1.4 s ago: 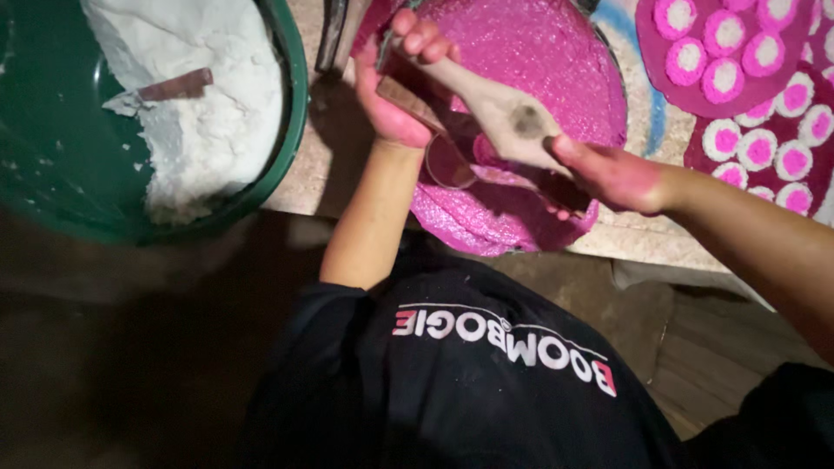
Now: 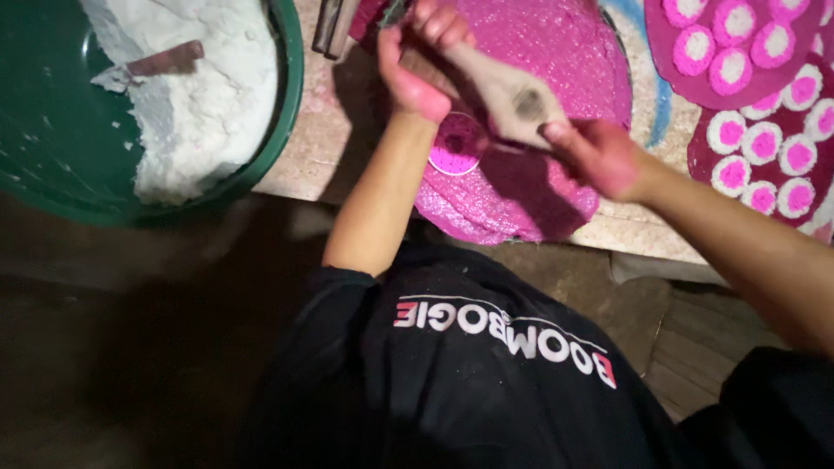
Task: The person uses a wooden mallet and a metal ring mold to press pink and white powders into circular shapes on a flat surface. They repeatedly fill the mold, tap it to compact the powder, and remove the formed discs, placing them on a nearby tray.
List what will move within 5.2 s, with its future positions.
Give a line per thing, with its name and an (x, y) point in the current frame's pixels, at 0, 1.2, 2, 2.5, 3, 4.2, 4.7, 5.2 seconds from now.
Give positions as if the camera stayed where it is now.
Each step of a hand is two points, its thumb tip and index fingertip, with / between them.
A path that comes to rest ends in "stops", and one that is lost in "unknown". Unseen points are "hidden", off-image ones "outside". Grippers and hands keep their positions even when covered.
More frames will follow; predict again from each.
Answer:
wooden dough press with brass nozzle: (502, 104) (687, 161) (672, 162) (650, 152) (498, 76) (461, 68) (484, 43) (564, 36)
white ring mold: (453, 145) (453, 145) (438, 83) (450, 89) (447, 94) (447, 94) (447, 94) (437, 97)
round woven tray with pink mat: (515, 111) (501, 105) (488, 107) stops
left hand: (394, 22)/(418, 23) (403, 98)/(372, 40) (419, 74)/(418, 44) (434, 91)/(427, 46) outside outside outside (412, 104)/(414, 20)
right hand: (552, 122)/(564, 164) (694, 245)/(643, 185) (686, 232)/(627, 179) (667, 219)/(609, 169) (548, 88)/(549, 148) (502, 86)/(518, 124) (534, 63)/(530, 94) (595, 89)/(556, 117)

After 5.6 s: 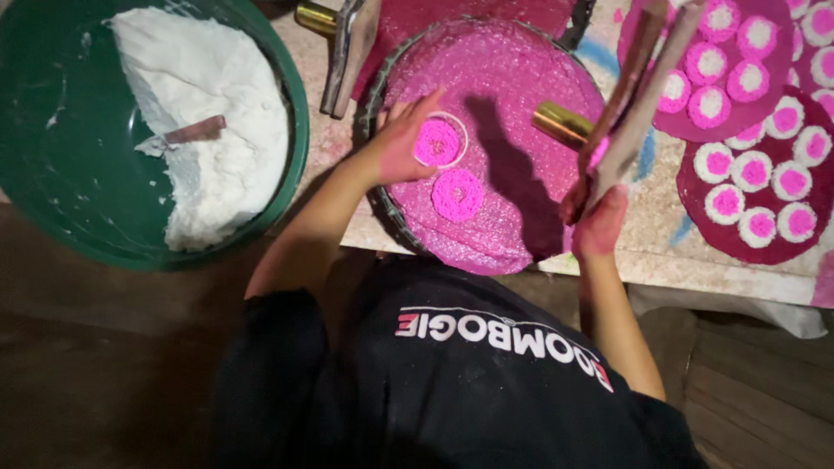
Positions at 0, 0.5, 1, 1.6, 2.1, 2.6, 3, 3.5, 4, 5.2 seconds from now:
wooden dough press with brass nozzle: (610, 143) (535, 235) outside outside outside outside outside outside outside outside
white ring mold: (438, 141) (430, 98) stops
left hand: (437, 178)/(439, 85) (550, 229)/(597, 200) outside/(358, 466) outside outside outside outside outside outside outside
right hand: (627, 189)/(583, 197) (585, 306)/(614, 254) outside/(482, 457) outside outside outside outside outside outside outside

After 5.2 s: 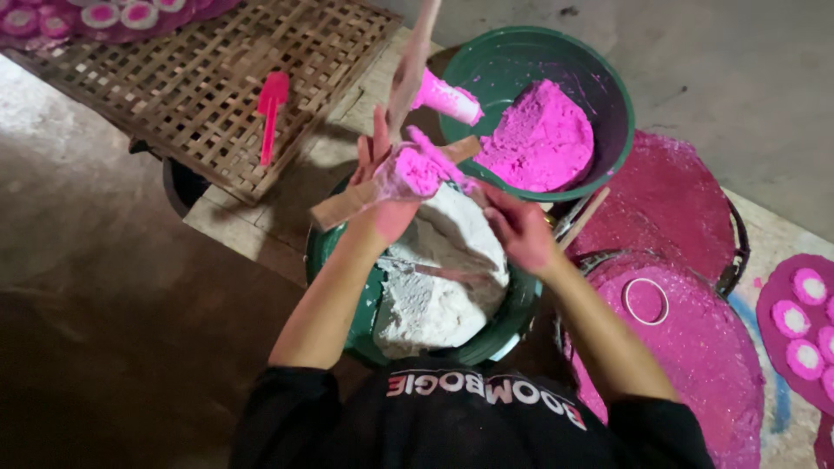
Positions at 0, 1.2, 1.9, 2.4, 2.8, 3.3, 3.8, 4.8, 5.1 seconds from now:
wooden dough press with brass nozzle: (412, 159) (341, 135) (485, 301) (570, 332) outside outside outside (745, 337) (711, 322)
white ring mold: (645, 301) (645, 301) (645, 301) (645, 301) (645, 301) (645, 301) (654, 318) (687, 335) (687, 335)
round woven tray with pink mat: (662, 358) (662, 358) (662, 358) (662, 358) (669, 324) (689, 325) (739, 330) stops
long thin wooden spatula: (469, 185) (606, 129) (584, 131) (584, 131) hidden hidden hidden hidden hidden
left hand: (419, 182)/(407, 138) (352, 179)/(355, 170) (482, 300)/(505, 286) (513, 351)/(540, 340) (629, 252)/(626, 218) (605, 321)/(587, 302) (645, 346)/(650, 336) (674, 271)/(687, 264) (625, 248)/(640, 259)
right hand: (484, 212)/(476, 181) (586, 135)/(581, 110) (559, 363)/(560, 339) (635, 412)/(608, 315) (779, 466)/(810, 432) outside (826, 436)/(816, 390) (811, 364)/(761, 386) (769, 347)/(733, 352)

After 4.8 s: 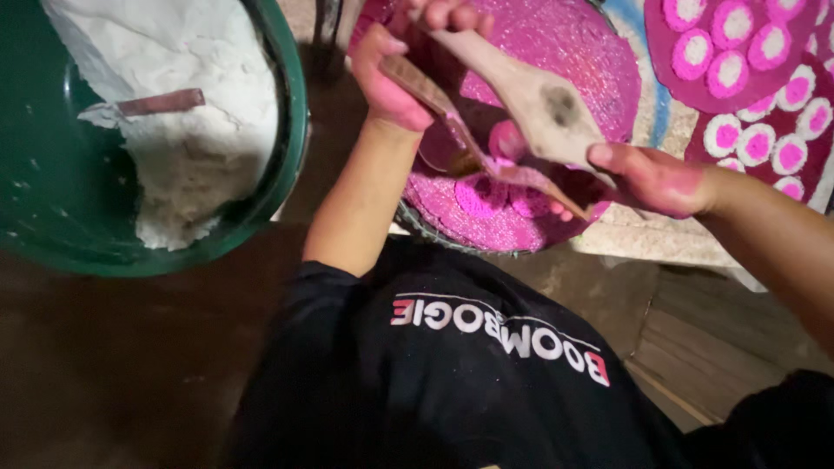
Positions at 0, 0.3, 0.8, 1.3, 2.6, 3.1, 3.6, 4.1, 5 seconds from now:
wooden dough press with brass nozzle: (515, 128) (479, 111) (488, 107) (455, 96) (606, 126) (676, 171) (662, 158) (627, 129) (478, 85)
white ring mold: (446, 146) (446, 146) (446, 146) (446, 146) (436, 132) (473, 63) (443, 98) (455, 99) (457, 114)
left hand: (391, 37)/(411, 17) (333, 3)/(355, 22) (361, 10)/(394, 23) outside/(364, 9) (442, 174)/(433, 66) (433, 59)/outside (407, 153)/(421, 106) (440, 144)/(454, 118) outside/(372, 8)
right hand: (593, 146)/(555, 174) (544, 135)/(529, 137) (537, 132)/(541, 148) (502, 132)/(503, 161) (622, 202)/(577, 155) (671, 244)/(623, 192) (666, 234)/(620, 177) (637, 210)/(579, 182) (523, 93)/(532, 153)

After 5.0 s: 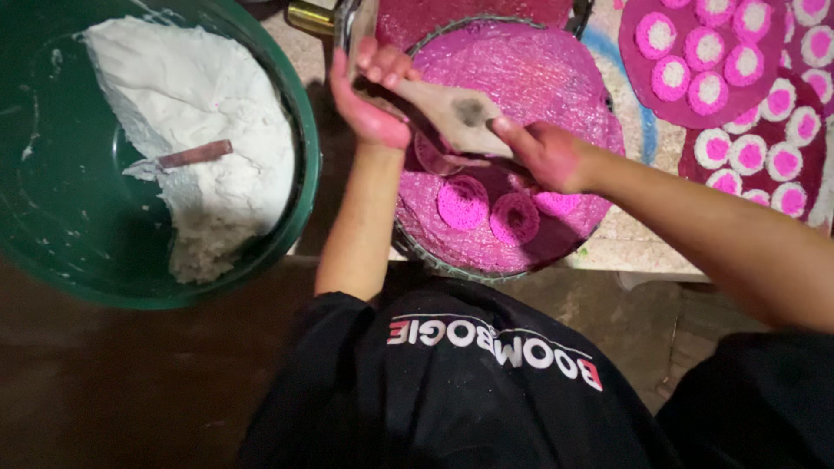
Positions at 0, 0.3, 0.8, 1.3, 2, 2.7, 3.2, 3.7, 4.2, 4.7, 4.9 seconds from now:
wooden dough press with brass nozzle: (459, 120) (468, 97) (472, 110) (472, 84) (609, 156) (662, 204) (656, 252) (364, 269) outside outside outside
white ring mold: (440, 149) (440, 149) (440, 149) (440, 149) (442, 148) (461, 116) stops
left hand: (334, 50)/(362, 68) (358, 20)/(379, 40) (363, 37)/(382, 54) (395, 65)/(438, 96) (442, 186)/(460, 87) (640, 260)/(697, 223) (643, 344)/(716, 320) (78, 468)/outside outside outside outside
right hand: (498, 122)/(517, 174) (508, 107)/(523, 139) (508, 111)/(525, 149) (518, 99)/(521, 131) (636, 202)/(582, 197) (656, 251)/(609, 291) (619, 308)/(613, 365) (371, 328)/(351, 384) (141, 302)/(130, 270) (60, 410)/(23, 461) (29, 409)/outside

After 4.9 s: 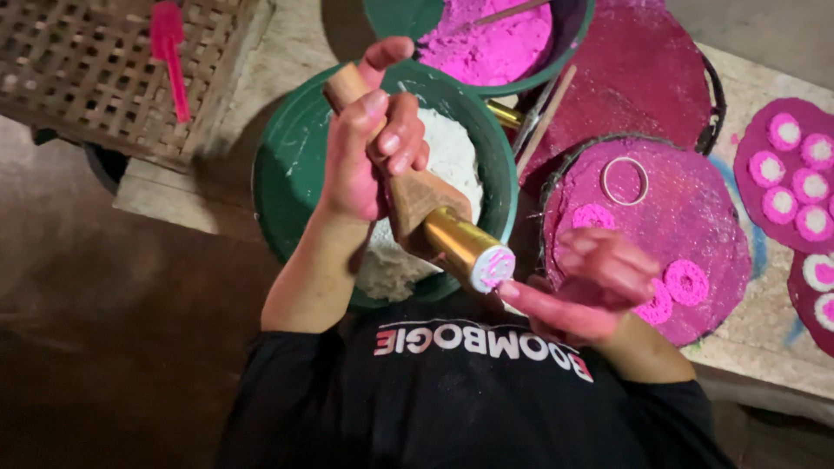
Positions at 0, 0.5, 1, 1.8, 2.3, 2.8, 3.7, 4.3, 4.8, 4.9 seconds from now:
wooden dough press with brass nozzle: (430, 215) (434, 218) (435, 218) (463, 153) outside outside (470, 304) (387, 210) (411, 156) (405, 158)
left hand: (375, 95)/(404, 54) (377, 101)/(406, 58) (375, 104)/(406, 61) (409, 10)/outside outside outside (500, 289)/(497, 281) (329, 240)/(384, 225) (412, 211)/(416, 195) (402, 209)/(407, 190)
right hand: (500, 275)/(514, 289) (566, 238)/(563, 211) (535, 299)/(527, 286) (543, 196)/(481, 235) outside/(582, 46) (532, 4)/(550, 23) (527, 316)/(526, 263) (586, 149)/(586, 143) (536, 197)/(493, 138) (521, 187)/(478, 147)

